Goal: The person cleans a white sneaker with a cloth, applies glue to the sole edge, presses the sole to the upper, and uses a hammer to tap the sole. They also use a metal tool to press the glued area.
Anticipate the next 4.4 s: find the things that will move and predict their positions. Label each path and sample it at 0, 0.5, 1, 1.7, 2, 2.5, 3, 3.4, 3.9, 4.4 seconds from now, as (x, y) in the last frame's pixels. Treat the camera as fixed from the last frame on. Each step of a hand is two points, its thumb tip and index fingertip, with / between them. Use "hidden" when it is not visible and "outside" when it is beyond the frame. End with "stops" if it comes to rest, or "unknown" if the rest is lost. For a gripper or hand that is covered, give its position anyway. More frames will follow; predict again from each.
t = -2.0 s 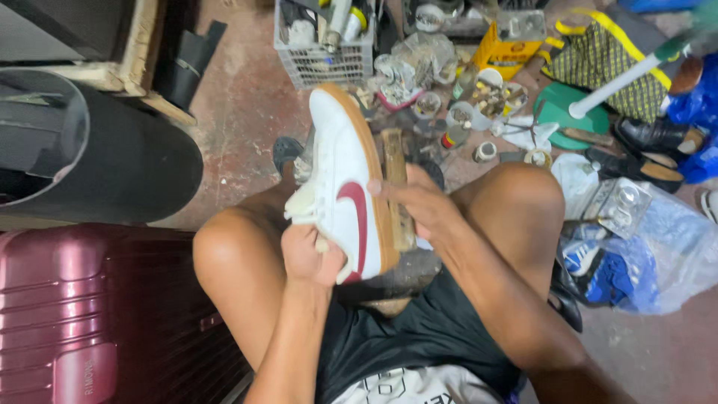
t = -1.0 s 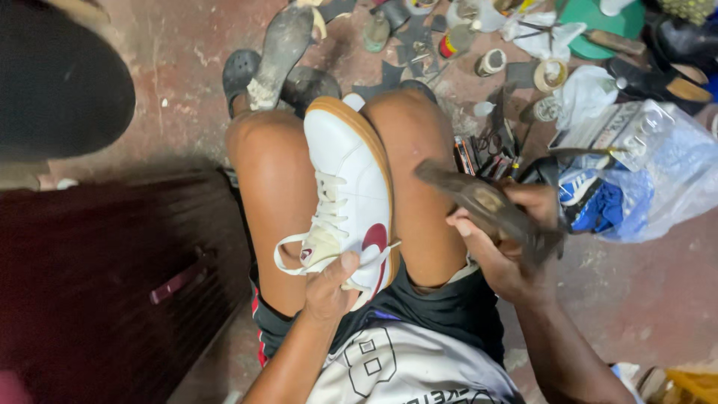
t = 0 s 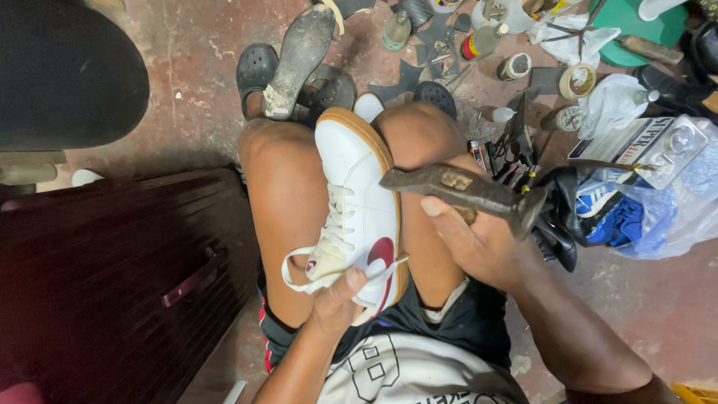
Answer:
white sneaker with red swoosh and gum sole: (359, 213) (356, 216) (360, 215) (359, 219) (356, 217) (345, 220) (356, 221) (360, 223) (342, 222) (342, 216)
cobbler's hammer with wooden handle: (462, 193) (469, 209) (463, 197) (454, 197) (468, 212) (494, 212) (510, 195) (493, 183) (469, 169) (483, 164)
left hand: (356, 276)/(369, 227) (354, 279)/(365, 226) (361, 276)/(363, 214) (359, 276)/(359, 213) (355, 275)/(359, 217) (347, 282)/(345, 218) (394, 334)/(378, 243) (398, 314)/(391, 233) (368, 310)/(363, 223) (395, 314)/(389, 244)
right hand: (437, 202)/(439, 197) (438, 219)/(438, 196) (428, 204)/(430, 178) (421, 209)/(417, 192) (439, 225)/(435, 204) (462, 214)/(459, 224) (437, 232)/(440, 189) (425, 208)/(435, 175) (406, 193)/(406, 168) (414, 188)/(425, 158)

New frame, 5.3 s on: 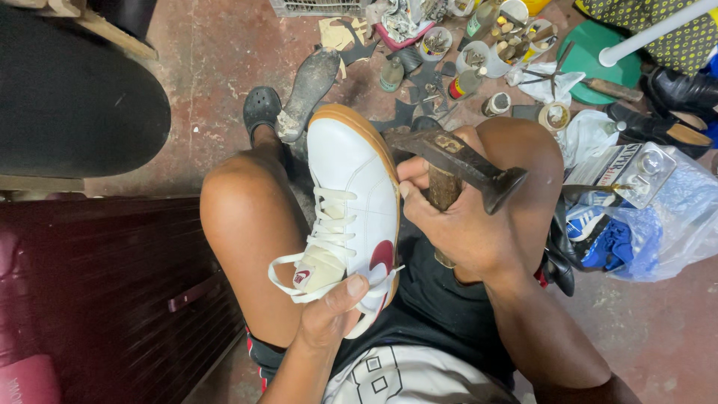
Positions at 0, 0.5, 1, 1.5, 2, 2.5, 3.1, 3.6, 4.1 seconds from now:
white sneaker with red swoosh and gum sole: (352, 213) (343, 207) (287, 157) (289, 142) (330, 156) (358, 158) (340, 192) (327, 208) (311, 207)
cobbler's hammer with wooden handle: (451, 166) (594, 186) (516, 229) (456, 219) (483, 212) stops
metal scissors: (505, 167) (505, 167) (505, 167) (505, 167) (505, 167) (507, 171) (502, 214) (498, 204) (474, 134)
left hand: (358, 283)/(358, 217) (306, 263)/(313, 227) (314, 203)/(320, 174) (346, 183)/(344, 164) (353, 183)/(348, 167) (368, 192)/(362, 166) (337, 195)/(347, 201) (341, 208)/(352, 225) (402, 87)/(441, 113)
right hand: (402, 187)/(409, 171) (520, 198)/(495, 206) (497, 249)/(508, 235) (448, 224)/(457, 208) (493, 170)/(511, 165) (497, 179)/(513, 178) (488, 227)/(481, 227) (486, 209)/(476, 212) (453, 141)/(450, 130)

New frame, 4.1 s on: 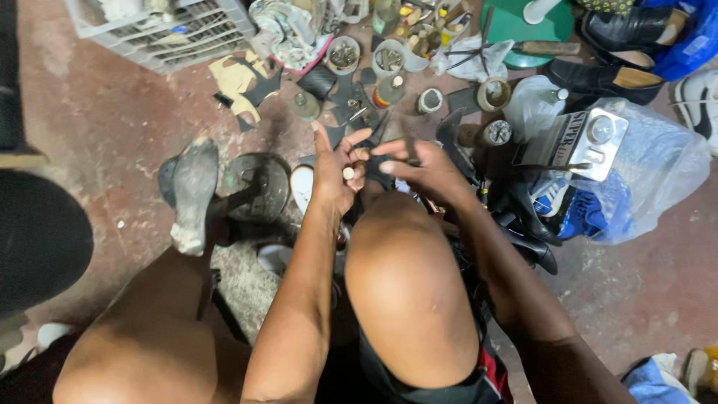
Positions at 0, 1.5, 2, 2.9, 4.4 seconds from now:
metal scissors: (406, 157) (305, 91) (333, 90) (360, 166) (477, 135)
left hand: (311, 123)/(367, 134) (301, 161)/(315, 164) (297, 155)/(310, 155) (339, 135)/(343, 137) (315, 194)/(321, 193)
right hand: (387, 170)/(381, 155) (309, 102)/(317, 93) (312, 105)/(314, 98) (359, 150)/(357, 159) (485, 102)/(469, 119)

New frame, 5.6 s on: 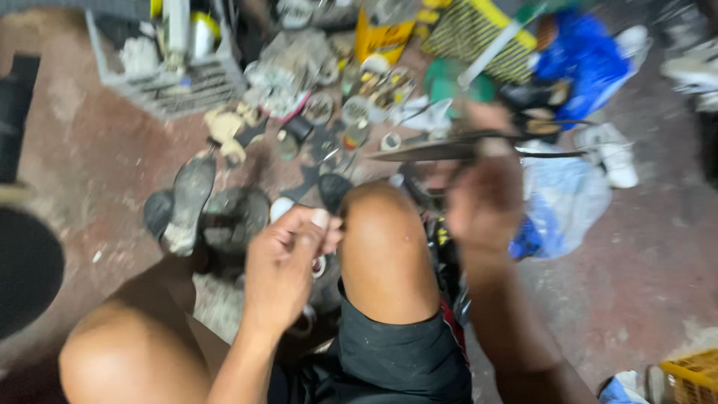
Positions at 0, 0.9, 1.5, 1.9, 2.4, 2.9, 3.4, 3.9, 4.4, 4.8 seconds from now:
metal scissors: (466, 147) (364, 177) (297, 198) (292, 202) (284, 205) (289, 203) (292, 199) stops
left hand: (316, 220)/(329, 224) (241, 210)/(288, 183) (300, 244)/(290, 181) (295, 248)/(283, 199) (294, 243)/(285, 211) (297, 235)/(283, 205) (299, 232)/(284, 202) stops
right hand: (485, 154)/(466, 117) (280, 245)/(277, 236) (312, 230)/(307, 216) (304, 230)/(304, 218) (296, 234)/(298, 218) (297, 235)/(297, 220) (300, 230)/(307, 216) (304, 227)/(311, 210) stops

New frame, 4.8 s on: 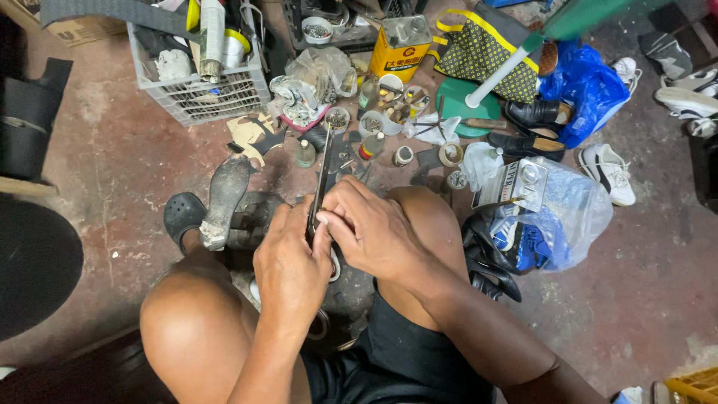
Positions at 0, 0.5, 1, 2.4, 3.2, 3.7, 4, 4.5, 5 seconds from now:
metal scissors: (320, 189) (323, 190) (326, 186) (318, 189) (328, 199) (457, 146) (504, 136) (432, 207) (448, 200)
scissor half with loop handle: hidden hidden hidden (306, 169) (328, 175) (295, 187) (296, 200) (283, 191) (289, 181)
left hand: (325, 222)/(312, 193) (329, 223)/(318, 192) (332, 223)/(320, 194) (313, 194)/(334, 183) (322, 210)/(341, 196) (297, 201)/(306, 194) (292, 191)/(296, 194) (283, 193)/(283, 192) (272, 213)/(275, 211)
right hand: (326, 215)/(332, 205) (328, 215)/(337, 207) (329, 215)/(334, 206) (355, 196)/(347, 181) (347, 211)/(345, 203) (465, 158)/(453, 153) (500, 159)/(488, 165) (431, 219)/(427, 220) (446, 215)/(442, 217)

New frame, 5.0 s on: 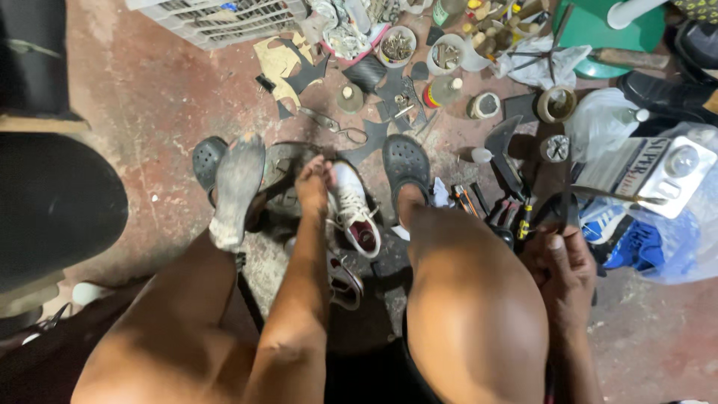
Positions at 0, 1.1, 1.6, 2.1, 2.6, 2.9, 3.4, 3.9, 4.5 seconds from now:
white sneaker with red swoosh and gum sole: (340, 281) (340, 281) (340, 281) (340, 281) (324, 270) (326, 260) (348, 293) outside outside
metal scissors: (564, 213) (601, 232) (553, 200) (561, 201) (630, 250) (675, 286) (651, 369) outside (535, 377)
left hand: (317, 160)/(321, 157) (329, 143)/(317, 134) (321, 145)/(314, 132) (328, 134)/(315, 124) (333, 257)/(325, 257) (342, 262)/(333, 259) (337, 295)/(338, 284) outside/(313, 394) outside
right hand: (554, 238)/(546, 234) (594, 277)/(564, 267) (549, 236)/(528, 241) (569, 234)/(536, 233) (622, 285)/(602, 255) (670, 323)/(637, 293) (640, 394)/(626, 367) outside/(506, 397) outside/(519, 367)

